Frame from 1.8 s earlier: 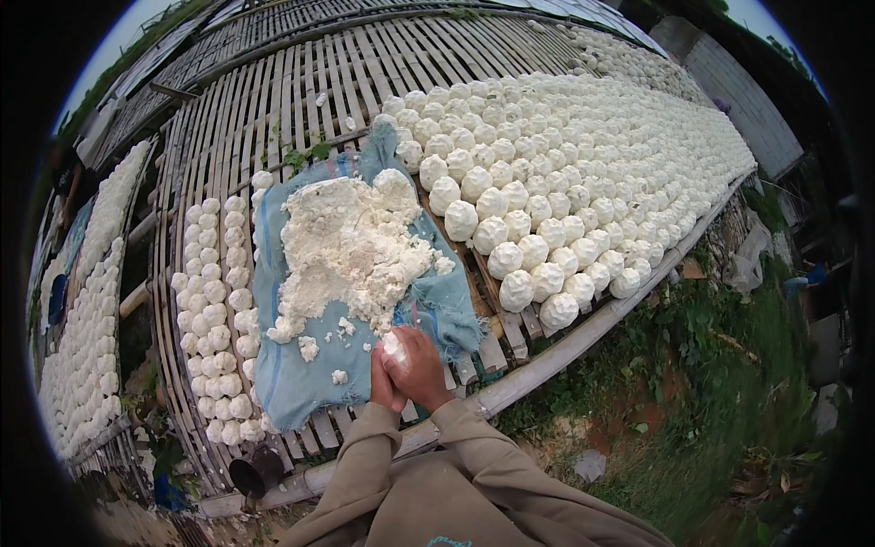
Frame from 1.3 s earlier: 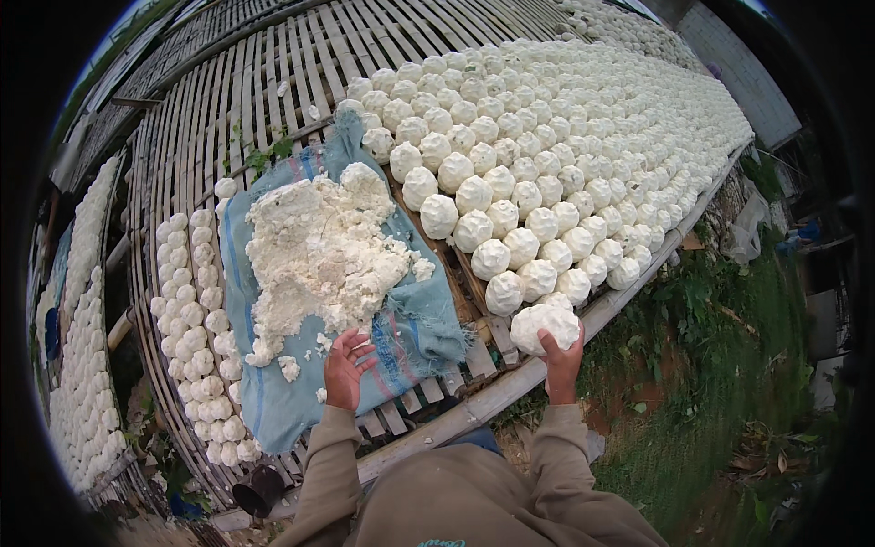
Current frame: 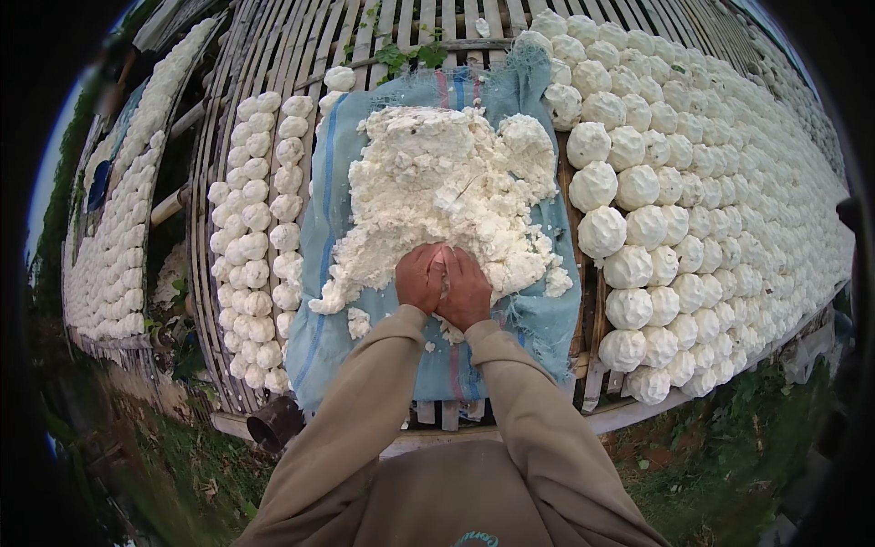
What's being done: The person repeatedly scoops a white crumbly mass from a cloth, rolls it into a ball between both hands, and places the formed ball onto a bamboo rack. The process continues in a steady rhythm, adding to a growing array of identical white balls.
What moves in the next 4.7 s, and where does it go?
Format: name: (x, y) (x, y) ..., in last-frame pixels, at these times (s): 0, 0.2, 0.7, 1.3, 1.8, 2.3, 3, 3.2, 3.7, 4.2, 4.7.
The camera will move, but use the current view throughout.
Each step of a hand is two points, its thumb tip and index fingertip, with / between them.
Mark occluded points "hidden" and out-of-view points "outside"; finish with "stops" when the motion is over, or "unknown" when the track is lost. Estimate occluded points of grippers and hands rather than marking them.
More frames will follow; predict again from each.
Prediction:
white ball: (443, 271) (433, 295) (406, 311) (351, 358) (411, 374) (476, 400) (559, 408) (604, 418) (673, 401) (677, 395) (677, 395)
left hand: (438, 259)/(439, 246) (423, 278)/(425, 268) (386, 290)/(402, 283) (331, 329)/(370, 310) (370, 347)/(424, 324) (437, 369)/(486, 354) (538, 375)/(576, 372) (582, 390)/(600, 380) (573, 409)/(576, 383) (431, 360)/(440, 349) (326, 286)/(317, 276)
right hand: (435, 285)/(444, 247) (426, 310)/(430, 271) (397, 337)/(412, 293) (369, 328)/(382, 297) (418, 377)/(443, 340) (475, 415)/(506, 385) (609, 429)/(634, 400) (600, 421)/(628, 394) (664, 393)/(686, 394) (590, 337)/(615, 317) (367, 210)/(373, 197)

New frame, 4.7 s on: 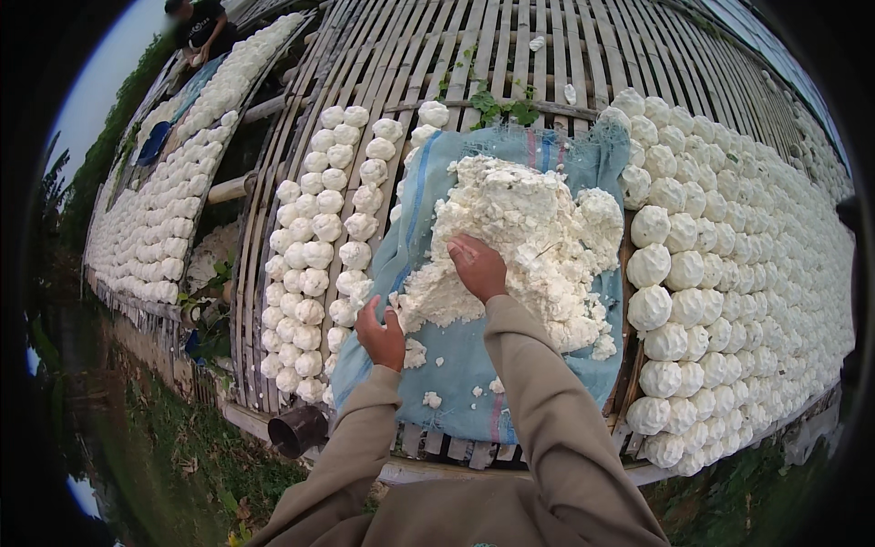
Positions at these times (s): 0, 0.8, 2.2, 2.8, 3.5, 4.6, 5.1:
white ball: hidden (425, 356) (453, 367) (464, 388) (471, 393) (405, 423) (433, 441)
left hand: (387, 311)/(378, 299) (427, 368)/(410, 342) (422, 343)/(465, 332) (430, 359)/(470, 347) (438, 362)/(485, 350) (384, 393)/(422, 390) (404, 396)/(449, 392)
right hand: (446, 249)/(451, 237) (431, 381)/(430, 340) (447, 333)/(451, 312) (488, 335)/(505, 317) (489, 391)/(506, 361) (404, 422)/(420, 392) (446, 435)/(464, 409)

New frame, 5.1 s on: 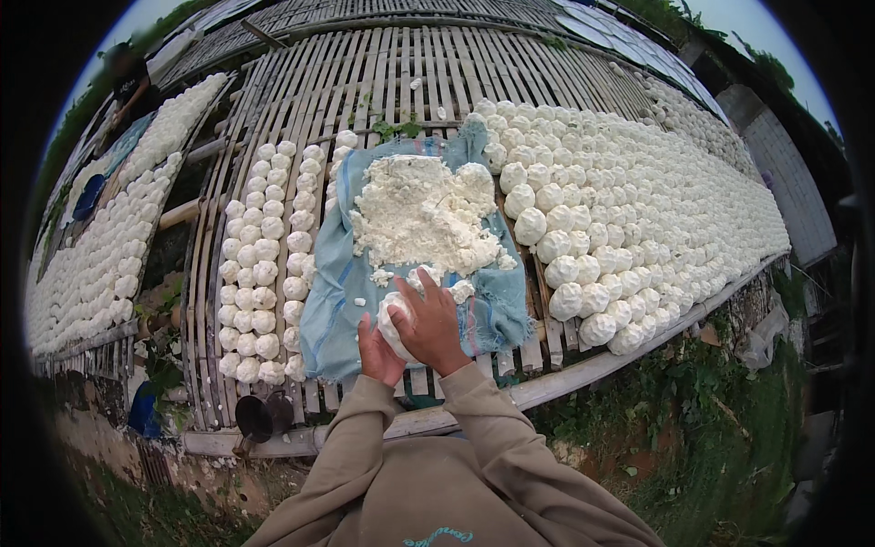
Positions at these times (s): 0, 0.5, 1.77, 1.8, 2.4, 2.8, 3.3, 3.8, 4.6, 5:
white ball: (398, 323) (511, 353) (573, 330) stops
white ball: hidden hidden (396, 245) (395, 249) (405, 275) (381, 261) (387, 252) (387, 307) (357, 344) (366, 334)
left hand: (364, 312)/(398, 303) (467, 315)/(485, 318) (394, 253)/(390, 246) (392, 253)/(388, 247) (403, 275)/(398, 274) (368, 252)/(392, 244) (361, 245)/(388, 240) (354, 288)/(390, 286) (327, 325)/(357, 324) (335, 312)/(368, 311)
right hand: (407, 302)/(415, 278) (509, 353)/(523, 338) (390, 259)/(398, 246) (390, 267)/(396, 248) (397, 297)/(406, 268) (388, 238)/(393, 212) (384, 227)/(381, 215) (404, 260)/(404, 244) (389, 334)/(400, 320) (427, 238)/(422, 235)

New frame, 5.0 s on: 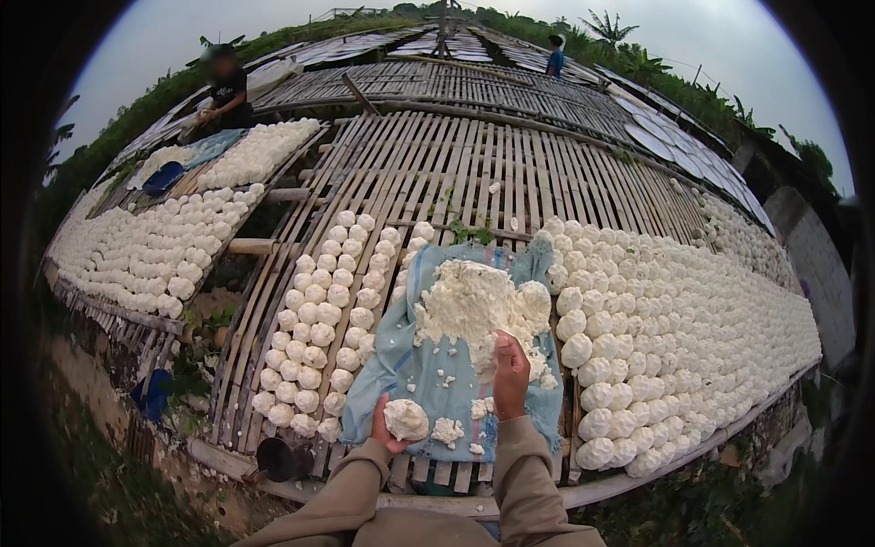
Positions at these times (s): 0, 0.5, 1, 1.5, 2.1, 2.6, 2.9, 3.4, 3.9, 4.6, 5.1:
white ball: (406, 420) (437, 391) (442, 414) (457, 420) (482, 433) (508, 452) (544, 469) (618, 486) (627, 473) stops
white ball: hidden hidden hidden hidden hidden hidden hidden hidden hidden (484, 356) (460, 395)
left hand: (381, 392)/(412, 399) (411, 367)/(448, 375) (420, 384)/(451, 386) (424, 395)/(464, 397) (456, 410)/(483, 413) (483, 429)/(510, 432) (525, 446)/(543, 453) (585, 455)/(587, 464) (508, 443)/(511, 449) (488, 349)/(487, 347) (444, 379)/(450, 382)
right hand: (485, 352)/(480, 347) (444, 372)/(449, 360) (468, 389)/(474, 376) (461, 407)/(473, 391) (489, 429)/(500, 409) (516, 442)/(529, 424) (545, 461)/(563, 441) (609, 485)/(628, 483) (594, 440)/(623, 424) (470, 365)/(489, 346) (459, 384)/(465, 375)

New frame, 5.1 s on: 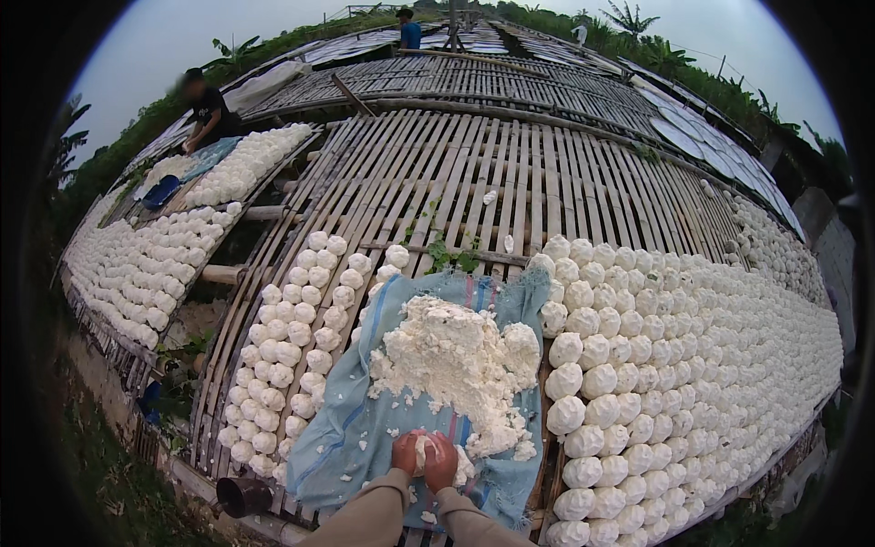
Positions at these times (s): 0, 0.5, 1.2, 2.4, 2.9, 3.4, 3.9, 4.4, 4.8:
white ball: (425, 450) (372, 450) (385, 496) (434, 540) outside outside stops
blue woven cloth: (431, 394) (431, 394) (431, 394) (431, 394) (431, 394) (431, 394) (431, 394) (409, 397) (425, 401)
white crumbly mass: (458, 364) (458, 364) (458, 364) (458, 364) (458, 364) (458, 364) (458, 364) (448, 349) (453, 362)
left hand: (412, 428)/(422, 429) (356, 431)/(388, 420) (377, 460)/(409, 459) (407, 496)/(448, 492) (485, 529)/(505, 528) (434, 533)/(448, 529) (318, 471)/(311, 475) (327, 487)/(328, 487) (352, 490)/(340, 503)
right hand: (419, 443)/(430, 431) (381, 423)/(390, 406) (410, 485)/(420, 464) (426, 532)/(449, 506) outside/(515, 533) outside/(594, 546) (507, 493)/(530, 490) (397, 467)/(410, 455) (479, 443)/(486, 449)

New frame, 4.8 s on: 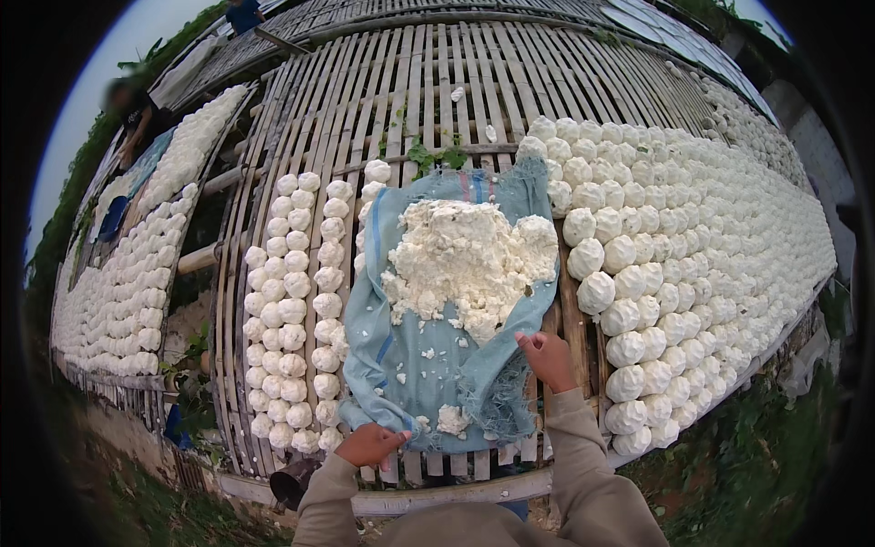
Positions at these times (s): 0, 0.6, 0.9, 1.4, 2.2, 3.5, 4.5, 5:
white crumbly lump: hidden hidden hidden hidden hidden hidden (442, 345) (402, 352)
blue woven cloth: (451, 312) (464, 314) (461, 316) (446, 325) (446, 371) (443, 319) stops
white crumbly mass: (469, 263) (463, 268) (459, 262) (444, 264) hidden (460, 333) stops
left hand: (407, 432)/(398, 450) (384, 219)/(372, 221) (403, 227)/(400, 224) (410, 320)/(409, 314) (345, 370)/(347, 373) (449, 318)/(451, 309) (429, 328)/(428, 321) (369, 347)/(396, 333)
right hand: (519, 341)/(526, 346) (552, 217)/(542, 225) (516, 228)/(518, 230) (483, 319)/(476, 319) (546, 381)/(540, 385) (598, 274)/(594, 270) (436, 360)/(441, 327) (414, 325)/(420, 304)

